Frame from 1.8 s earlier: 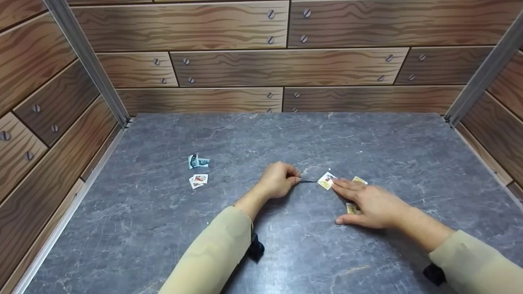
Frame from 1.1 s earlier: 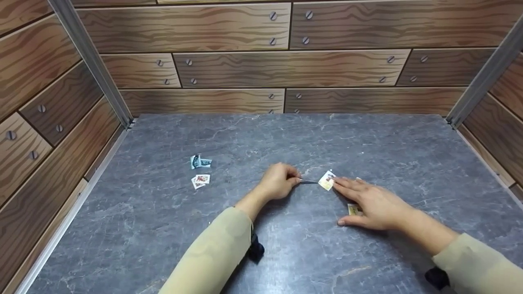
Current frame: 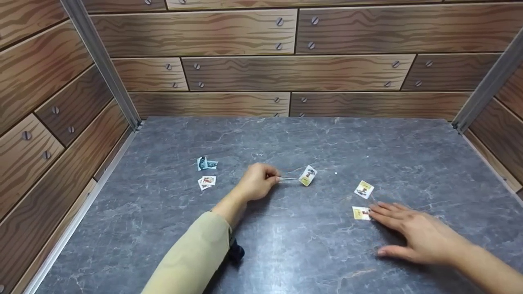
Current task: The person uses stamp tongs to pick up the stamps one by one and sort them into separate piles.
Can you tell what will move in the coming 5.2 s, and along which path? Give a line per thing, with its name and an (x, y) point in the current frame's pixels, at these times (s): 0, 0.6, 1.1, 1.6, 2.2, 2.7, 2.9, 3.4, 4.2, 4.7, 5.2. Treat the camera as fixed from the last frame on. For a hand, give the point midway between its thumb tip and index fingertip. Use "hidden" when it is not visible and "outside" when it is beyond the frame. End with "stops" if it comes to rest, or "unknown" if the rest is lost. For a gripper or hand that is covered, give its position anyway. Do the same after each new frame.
metal stamp tongs: (286, 178) (271, 170) (256, 163) (250, 160) (243, 161) (240, 162) (240, 163) (242, 165) (238, 163) (253, 163) (299, 182)
yellow and white postage stamp: (307, 176) (293, 167) (277, 158) (271, 155) (264, 155) (260, 156) (260, 157) (262, 160) stops
left hand: (287, 182) (273, 175) (258, 168) (253, 165) (247, 166) (245, 167) (244, 169) (246, 170) (242, 168) (259, 169) (300, 186)

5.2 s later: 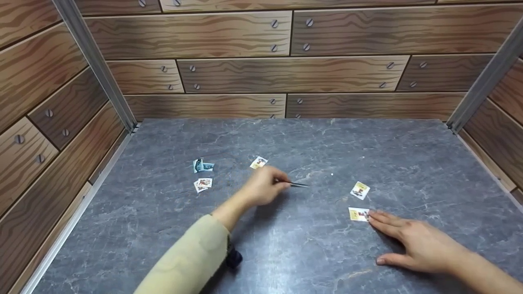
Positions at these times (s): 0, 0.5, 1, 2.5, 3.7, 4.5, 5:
metal stamp tongs: (295, 184) (322, 201) (330, 206) (336, 209) (320, 203) (301, 198) (289, 186)
yellow and white postage stamp: (360, 214) (360, 214) (360, 214) (360, 214) (345, 207) (325, 199) (313, 186)
left hand: (297, 188) (323, 203) (329, 208) (334, 210) (319, 205) (301, 200) (290, 191)
right hand: (375, 240) (375, 240) (374, 240) (374, 239) (375, 214) stops

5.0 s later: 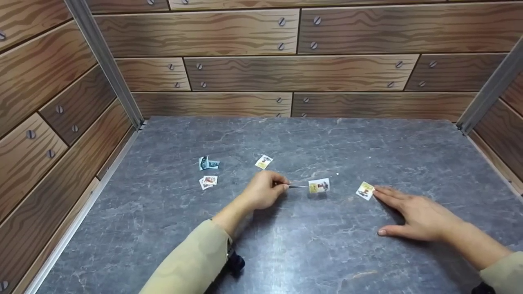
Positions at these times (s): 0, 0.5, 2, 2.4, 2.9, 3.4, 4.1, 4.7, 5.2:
metal stamp tongs: (294, 185) (283, 176) (257, 156) (254, 157) (250, 159) (249, 161) (251, 161) (245, 157) (269, 152)
yellow and white postage stamp: (319, 185) (307, 174) (278, 152) (275, 152) (272, 155) (270, 157) stops
left hand: (295, 190) (284, 181) (259, 163) (257, 164) (255, 166) (254, 167) (254, 167) (249, 163) (271, 158)

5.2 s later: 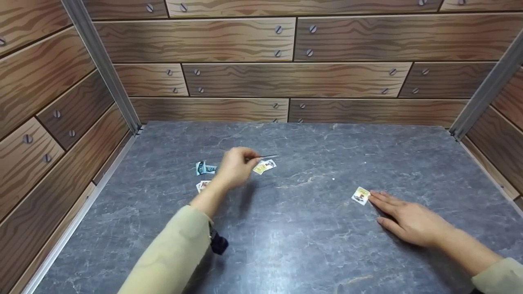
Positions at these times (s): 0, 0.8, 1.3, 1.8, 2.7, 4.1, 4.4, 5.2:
metal stamp tongs: (266, 157) (319, 191) (331, 196) (334, 196) (339, 196) (339, 196) (338, 194) (319, 184)
yellow and white postage stamp: (361, 196) (361, 196) (361, 196) (361, 196) (361, 196) (361, 195) (362, 192) (343, 181)
left hand: (268, 163) (319, 194) (329, 200) (333, 199) (339, 200) (339, 198) (337, 198) (319, 189)

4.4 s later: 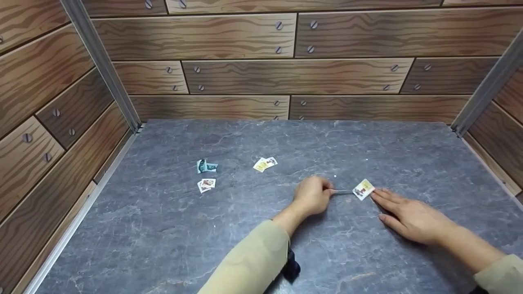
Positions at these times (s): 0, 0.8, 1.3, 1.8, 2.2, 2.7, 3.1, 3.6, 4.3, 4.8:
metal stamp tongs: (340, 191) (321, 181) (302, 173) (284, 168) (266, 165) (253, 166) (248, 166) stops
yellow and white postage stamp: (364, 189) (345, 178) (325, 168) (308, 164) (289, 161) (275, 163) (270, 164) (268, 165) (267, 168) (266, 170)
left hand: (339, 195) (320, 186) (301, 179) (285, 174) (268, 170) (254, 171) (249, 171) stops

